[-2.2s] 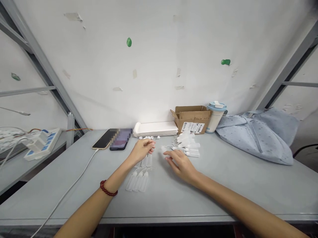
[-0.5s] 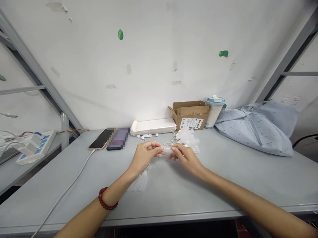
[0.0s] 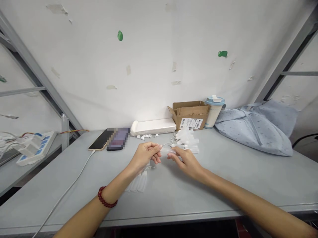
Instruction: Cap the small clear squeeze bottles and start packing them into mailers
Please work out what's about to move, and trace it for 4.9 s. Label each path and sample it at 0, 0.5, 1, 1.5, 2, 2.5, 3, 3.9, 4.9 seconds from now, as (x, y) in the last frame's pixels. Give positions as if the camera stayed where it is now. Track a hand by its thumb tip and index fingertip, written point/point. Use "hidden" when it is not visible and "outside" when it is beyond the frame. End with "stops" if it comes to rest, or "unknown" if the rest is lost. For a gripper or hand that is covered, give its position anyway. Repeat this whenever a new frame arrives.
white needle-tip cap: (161, 148) (163, 150) (162, 149) (163, 150) (163, 151) (163, 151) (164, 151) (165, 153) (165, 153)
left hand: (164, 145)/(162, 150) (166, 152)/(163, 149) (165, 147)/(163, 156) (166, 148)/(167, 153) (165, 147)/(162, 160) (165, 147)/(163, 158) (167, 152)/(166, 155) (167, 151)/(163, 161) (168, 150)/(163, 165)
right hand: (169, 154)/(168, 157) (170, 148)/(171, 158) (171, 147)/(172, 158) (172, 145)/(175, 160) (170, 149)/(171, 159) (169, 152)/(174, 160) (170, 148)/(175, 159) (171, 151)/(169, 158) (171, 156)/(166, 153)

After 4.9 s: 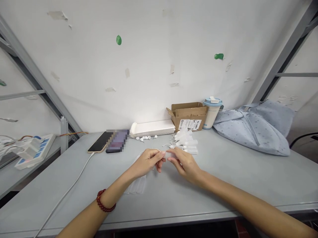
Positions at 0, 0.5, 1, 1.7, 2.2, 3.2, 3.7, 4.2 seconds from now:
small clear squeeze bottle: (168, 155) (169, 156) (170, 158) (178, 139) (180, 138) hidden hidden hidden
small clear squeeze bottle: hidden hidden hidden (147, 161) (147, 161) (147, 161) (152, 159) (156, 157)
white needle-tip cap: (164, 155) (165, 156) (165, 158) (174, 139) (176, 138) hidden hidden hidden
white needle-tip cap: hidden hidden hidden (138, 138) (139, 139) (147, 150) (150, 154) (153, 154)
left hand: (167, 152)/(162, 166) (167, 157)/(159, 168) (167, 161)/(160, 166) (137, 139)/(140, 139) (136, 142)/(141, 141) (148, 151)/(147, 153) (153, 155)/(152, 158) (155, 156)/(156, 154)
right hand: (170, 158)/(165, 154) (169, 150)/(177, 161) (168, 152)/(179, 158) (178, 141)/(175, 137) (179, 142)/(177, 140) (169, 158)/(166, 156) (168, 161)/(162, 158) (162, 168)/(155, 161)

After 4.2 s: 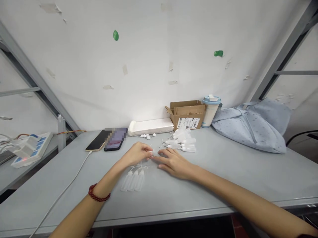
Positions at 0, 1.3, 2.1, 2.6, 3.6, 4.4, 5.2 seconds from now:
small clear squeeze bottle: (155, 155) (162, 146) (165, 148) (166, 150) stops
white needle-tip cap: (152, 152) (153, 146) (157, 147) (158, 150) stops
left hand: (153, 154)/(154, 152) (155, 148)/(156, 144) (158, 148)/(159, 151) (160, 149)/(159, 153) (162, 150)/(161, 158) (164, 155)/(163, 157) (162, 150)/(161, 157)
right hand: (160, 166)/(153, 159) (167, 152)/(163, 145) (168, 151)/(164, 144) (167, 151)/(162, 148) (168, 145)/(168, 159) (169, 144)/(173, 165) (167, 149)/(168, 156)

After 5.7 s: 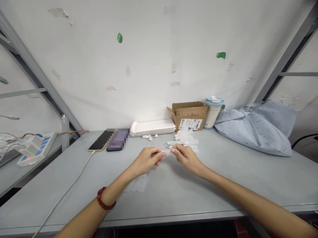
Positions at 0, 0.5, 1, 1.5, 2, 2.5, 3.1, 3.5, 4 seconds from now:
small clear squeeze bottle: (168, 152) (168, 151) (168, 154) (169, 155) (169, 155) (170, 156) (179, 137) (180, 137) hidden
white needle-tip cap: (163, 152) (164, 151) (163, 153) (164, 155) (165, 154) (165, 156) (174, 137) (175, 137) hidden
left hand: (166, 153)/(162, 161) (165, 152)/(164, 159) (165, 149)/(160, 163) (167, 157)/(160, 164) (167, 154)/(160, 166) (167, 159)/(161, 166) (147, 142)/(150, 143) stops
right hand: (171, 148)/(174, 157) (171, 148)/(176, 157) (170, 155)/(165, 153) (169, 150)/(176, 160) (170, 149)/(176, 160) (169, 150)/(181, 158) (178, 139)/(175, 136) (179, 139)/(175, 135) (177, 142)/(175, 138)

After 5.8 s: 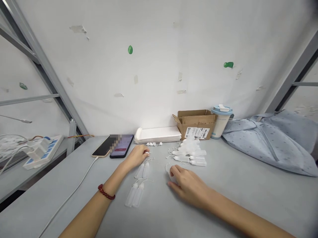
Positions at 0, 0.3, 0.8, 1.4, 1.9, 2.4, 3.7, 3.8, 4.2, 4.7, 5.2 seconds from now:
small clear squeeze bottle: (172, 177) (175, 172) (172, 164) (172, 164) (172, 165) (171, 169) (176, 167) (177, 169) (176, 169) (175, 166) (172, 164)
white needle-tip cap: hidden (156, 155) (166, 157) (167, 161) (168, 162) (168, 167) (169, 164) stops
right hand: (172, 182)/(172, 179) (176, 174)/(180, 177) (171, 163)/(172, 171) (172, 165)/(168, 165) (172, 164)/(168, 166) (175, 168)/(170, 170) (175, 162)/(173, 165) (175, 162)/(173, 164) (174, 163)/(174, 164) (171, 166)/(173, 162) (174, 163)/(174, 168)

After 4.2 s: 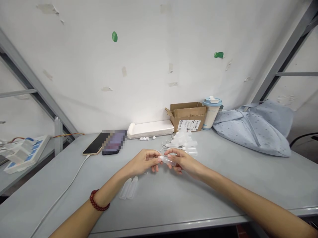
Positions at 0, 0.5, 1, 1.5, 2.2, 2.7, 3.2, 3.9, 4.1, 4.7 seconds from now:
small clear squeeze bottle: (167, 160) (167, 157) (164, 156) (165, 156) (165, 154) (165, 156) stops
left hand: (164, 159)/(164, 163) (163, 155)/(160, 165) (163, 154)/(161, 164) (162, 154)/(160, 165) (162, 151)/(161, 164) (163, 155)/(159, 167) (162, 158)/(159, 167) (163, 152)/(158, 168) (164, 156)/(160, 170) (164, 159)/(162, 168)
right hand: (166, 155)/(166, 156) (164, 158)/(166, 154) (166, 155)/(166, 160) (167, 154)/(169, 162) (167, 153)/(165, 155) (167, 157)/(165, 161) (167, 155)/(178, 163) (167, 160)/(163, 156) (168, 159)/(164, 158) (167, 154)/(167, 163)

